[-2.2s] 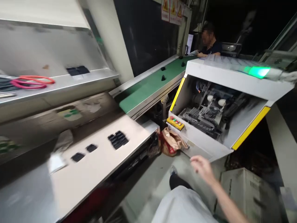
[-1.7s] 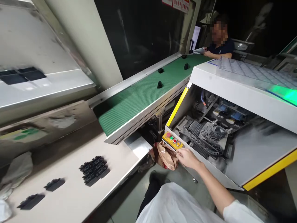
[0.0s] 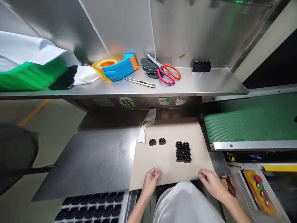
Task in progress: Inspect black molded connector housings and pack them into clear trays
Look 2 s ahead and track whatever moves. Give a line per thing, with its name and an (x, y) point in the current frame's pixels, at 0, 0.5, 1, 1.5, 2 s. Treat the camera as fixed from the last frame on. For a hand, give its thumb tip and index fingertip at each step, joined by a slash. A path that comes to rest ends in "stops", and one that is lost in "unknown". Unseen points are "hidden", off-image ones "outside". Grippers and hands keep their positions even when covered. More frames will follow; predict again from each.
left hand: (162, 170)/(160, 175) (161, 180)/(159, 183) (170, 204)/(170, 208) (209, 209)/(212, 210) outside
right hand: (199, 174)/(200, 181) (192, 187)/(190, 193) (210, 189)/(211, 194) (215, 148)/(217, 152) (208, 104)/(207, 105)

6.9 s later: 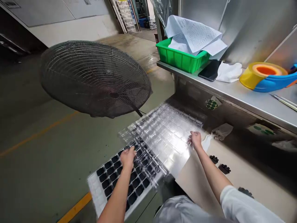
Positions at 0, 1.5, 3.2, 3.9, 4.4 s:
clear plastic tray: (160, 140) (162, 135) (159, 118) stops
blue tape dispenser with yellow tape roll: (269, 78) (265, 97) (163, 118) (168, 126) (170, 142)
red-handled scissors: hidden outside outside outside (238, 172)
left hand: (133, 149)/(133, 149) (152, 146)/(144, 144) (160, 197)/(161, 197) (168, 135)/(166, 130) (173, 155)/(171, 152)
right hand: (191, 132)/(194, 132) (234, 106)/(245, 103) outside outside (225, 170)/(225, 167)

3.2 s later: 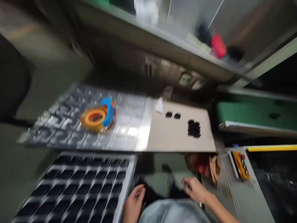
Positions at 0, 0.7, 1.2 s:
blue tape dispenser with yellow tape roll: (99, 116) (114, 122) (126, 137)
red-handled scissors: (218, 45) (213, 70) (184, 122)
left hand: (143, 184)/(144, 184) (120, 132)/(114, 128) (137, 145)/(132, 144)
right hand: (186, 183)/(183, 184) (214, 73)/(215, 76) (178, 126)/(177, 124)

